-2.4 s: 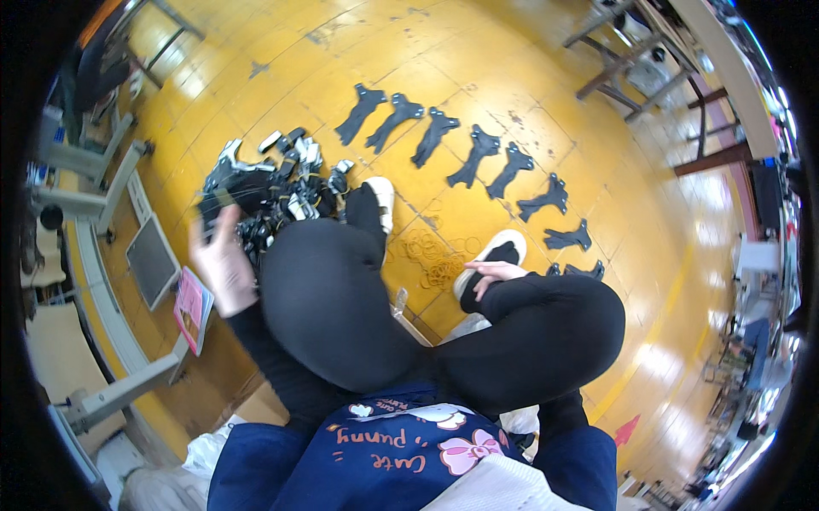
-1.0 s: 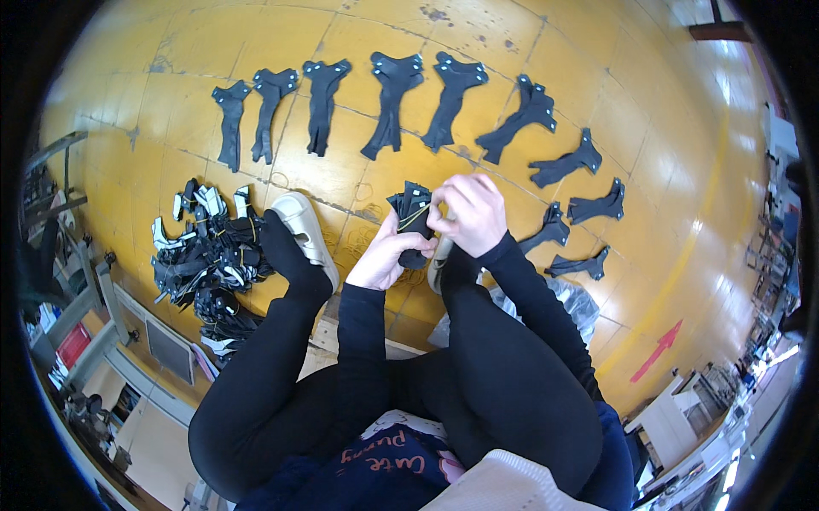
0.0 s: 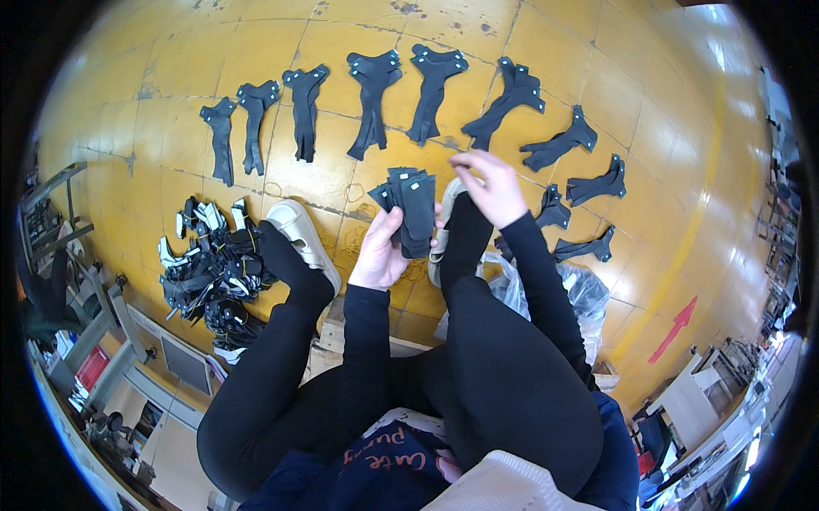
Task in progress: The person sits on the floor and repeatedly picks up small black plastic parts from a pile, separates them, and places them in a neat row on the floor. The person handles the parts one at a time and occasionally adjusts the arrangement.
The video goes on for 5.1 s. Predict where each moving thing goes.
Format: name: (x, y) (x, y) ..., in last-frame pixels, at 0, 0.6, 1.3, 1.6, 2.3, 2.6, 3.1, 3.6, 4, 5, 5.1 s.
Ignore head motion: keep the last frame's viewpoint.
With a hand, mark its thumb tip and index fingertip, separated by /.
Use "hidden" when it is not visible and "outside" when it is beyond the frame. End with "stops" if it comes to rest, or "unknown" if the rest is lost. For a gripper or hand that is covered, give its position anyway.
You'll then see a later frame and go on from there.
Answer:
bundle of small black pieces: (409, 208) (399, 205) (388, 199) (387, 196) (384, 194) (384, 193) (380, 190) (377, 189) (369, 190) (370, 192) (351, 193)
small black labelled piece: hidden (420, 214) (419, 222) (422, 217) (416, 223) (414, 222) (412, 220) (419, 221) (421, 210) (450, 170) (423, 158)
left hand: (391, 205)/(417, 185) (400, 202)/(406, 182) (397, 206)/(395, 181) (386, 199)/(391, 181) (396, 196)/(386, 183) (389, 197)/(383, 184) (403, 206)/(383, 181) (396, 205)/(370, 182) (386, 205)/(361, 182) (379, 203)/(364, 180) (360, 204)/(346, 185)
right hand: (462, 174)/(455, 164) (438, 204)/(440, 182) (425, 213)/(432, 200) (430, 208)/(436, 195) (420, 213)/(425, 201) (424, 209)/(423, 193) (424, 209)/(420, 190) (426, 216)/(429, 183) (430, 207)/(429, 175) (461, 164)/(462, 157) (433, 151)/(430, 145)

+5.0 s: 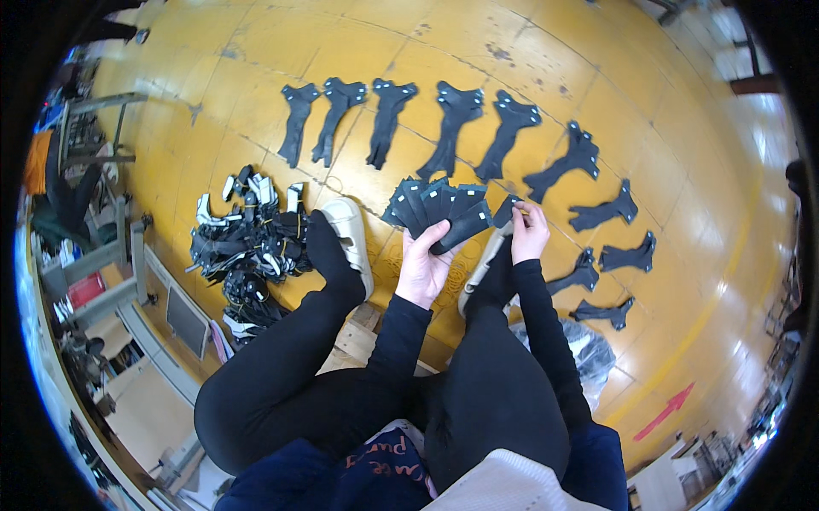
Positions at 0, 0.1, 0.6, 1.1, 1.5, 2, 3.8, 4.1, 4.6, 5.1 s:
bundle of small black pieces: (438, 212) (419, 209) (389, 207) (381, 209) (395, 207) (401, 205) (324, 124) (280, 128) (285, 132) (338, 169)
small black labelled piece: (505, 212) (485, 195) (382, 135) (382, 135) (382, 135) (382, 135) hidden hidden hidden hidden
small black labelled piece: hidden hidden (422, 213) (415, 215) (445, 214) (499, 153) hidden hidden hidden hidden
left hand: (445, 224)/(434, 200) (426, 220)/(415, 200) (399, 215)/(383, 199) (395, 217)/(379, 204) (409, 217)/(392, 197) (408, 213)/(394, 197) (351, 146)/(355, 134) (290, 131)/(289, 128) (303, 142)/(303, 131) (358, 188)/(357, 169)
right hand: (514, 209)/(517, 203) (493, 192)/(492, 185) (405, 129)/(403, 129) (451, 232)/(431, 220) (456, 224)/(438, 203) (506, 159)/(503, 146) (493, 189)/(485, 173) (518, 207)/(511, 194) (470, 195)/(461, 177) (391, 221)/(378, 190)

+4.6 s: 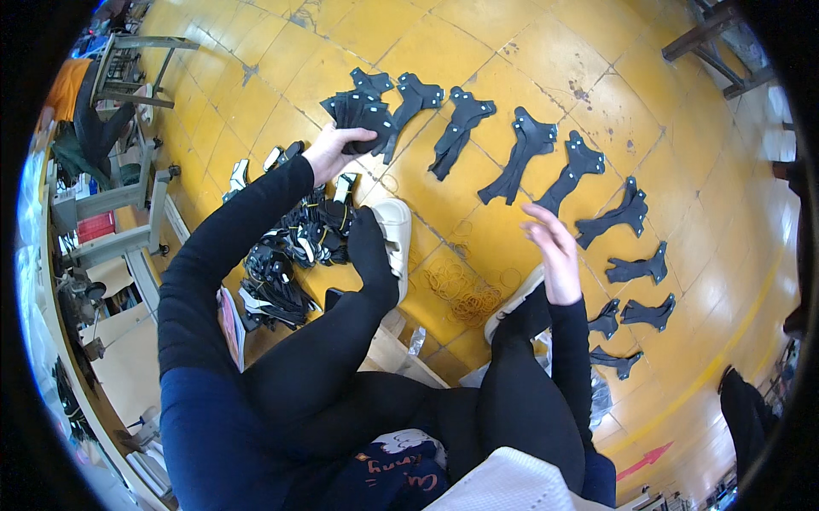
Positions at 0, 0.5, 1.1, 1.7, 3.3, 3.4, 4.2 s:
bundle of small black pieces: (357, 118) (411, 173) (416, 188) (424, 211) (433, 242) stops
small black labelled piece: hidden (442, 192) (458, 204) (580, 208) (588, 292) (590, 299) (594, 375)
left hand: (375, 133)/(376, 121) (429, 197)/(430, 177) (437, 212)/(434, 193) (432, 221)/(440, 213) (429, 260)/(436, 239) stops
right hand: (536, 233)/(530, 211) (460, 241)/(450, 205) (474, 245)/(466, 213) (592, 233)/(583, 219) (588, 304)/(587, 295) (592, 314)/(591, 305) (596, 382)/(596, 379)

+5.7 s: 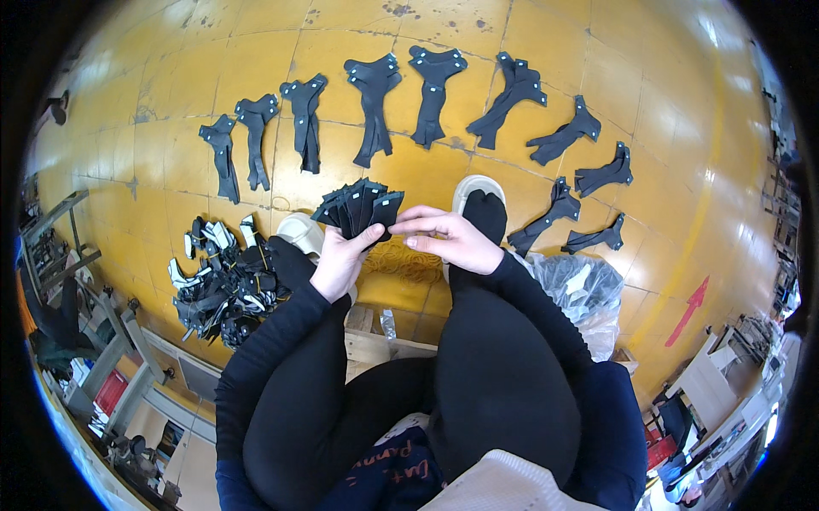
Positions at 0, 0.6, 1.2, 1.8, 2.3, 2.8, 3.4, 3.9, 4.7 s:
bundle of small black pieces: (354, 210) (358, 211) (344, 206) (332, 203) (331, 208) (337, 220) (358, 237) (360, 241) (351, 235)
small black labelled piece: (386, 213) (407, 233) (376, 134) (362, 129) hidden hidden hidden hidden hidden
small black labelled piece: hidden hidden (369, 206) (360, 199) (437, 178) stops
left hand: (380, 226)/(378, 205) (377, 228)/(381, 211) (356, 216)/(358, 203) (352, 213)/(355, 200) (350, 220)/(352, 208) (350, 227)/(358, 212) (358, 248)/(377, 236) (365, 252)/(379, 238) (358, 245)/(367, 233)
right hand: (410, 243)/(394, 233) (457, 224)/(429, 240) (383, 134)/(376, 133) (393, 221)/(373, 211) (450, 189)/(445, 184) stops

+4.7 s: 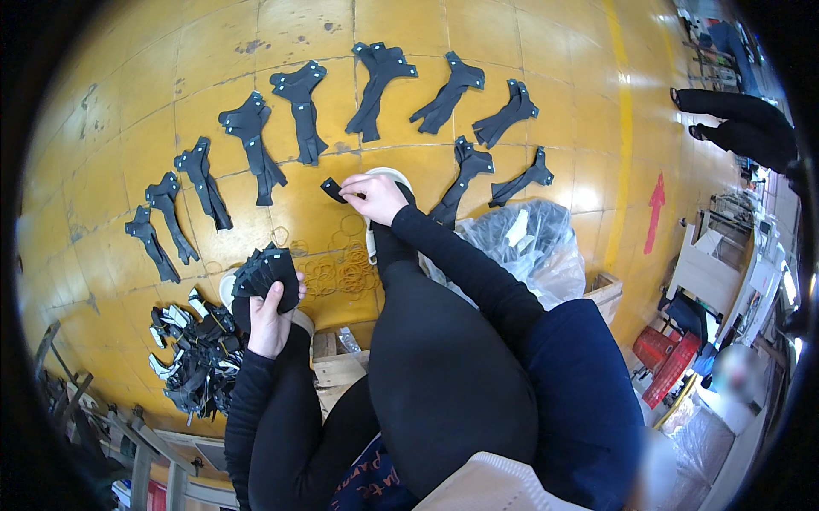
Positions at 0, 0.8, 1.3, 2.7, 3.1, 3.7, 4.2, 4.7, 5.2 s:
bundle of small black pieces: (269, 276) (266, 270) (255, 276) (183, 320) (193, 317) (201, 296) (254, 255) (237, 261) (254, 268)
small black labelled piece: (334, 190) (221, 178) (208, 196) (208, 196) hidden hidden hidden hidden hidden
small black labelled piece: hidden hidden hidden (190, 296) (270, 162) (523, 179) hidden hidden hidden
small black labelled piece: hidden hidden hidden hidden hidden hidden (267, 245) (276, 198) (338, 181)
left hand: (278, 283)/(284, 268) (272, 277)/(280, 256) (268, 282)/(268, 259) (189, 314)/(185, 308) (193, 320)/(192, 309) (202, 294)/(202, 282) (272, 253)/(263, 235) (251, 253)/(251, 242) (260, 265)/(257, 251)
right hand: (349, 197)/(345, 194) (234, 190)/(227, 179) (216, 202)/(214, 196) (191, 292)/(192, 297) (275, 149)/(280, 158) (542, 183)/(533, 181) (464, 182)/(454, 173) (309, 199)/(294, 195) (354, 189)/(346, 184)

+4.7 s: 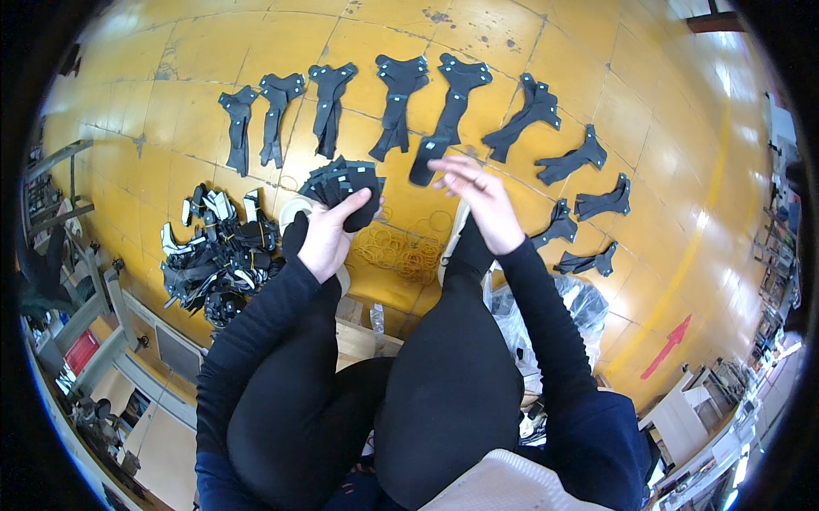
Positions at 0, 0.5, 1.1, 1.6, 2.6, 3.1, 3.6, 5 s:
bundle of small black pieces: (344, 190) (354, 206) (361, 223) (364, 218) (372, 226) (382, 220) (378, 222) (257, 159)
small black labelled piece: (427, 161) (460, 178) (461, 173) (467, 171) (537, 246) (540, 244) (546, 241) hidden
left hand: (364, 192)/(367, 182) (362, 208)/(364, 193) (369, 226)/(372, 213) (371, 224)/(375, 215) (382, 237)/(384, 218) (396, 231)/(397, 218) (406, 252)/(406, 230) (273, 166)/(268, 148)
right hand: (449, 180)/(434, 168) (466, 193)/(462, 185) (462, 189)/(459, 182) (459, 190)/(458, 178) (539, 256)/(538, 250) (523, 246)/(520, 236) (443, 252)/(428, 229) (406, 189)/(397, 172)

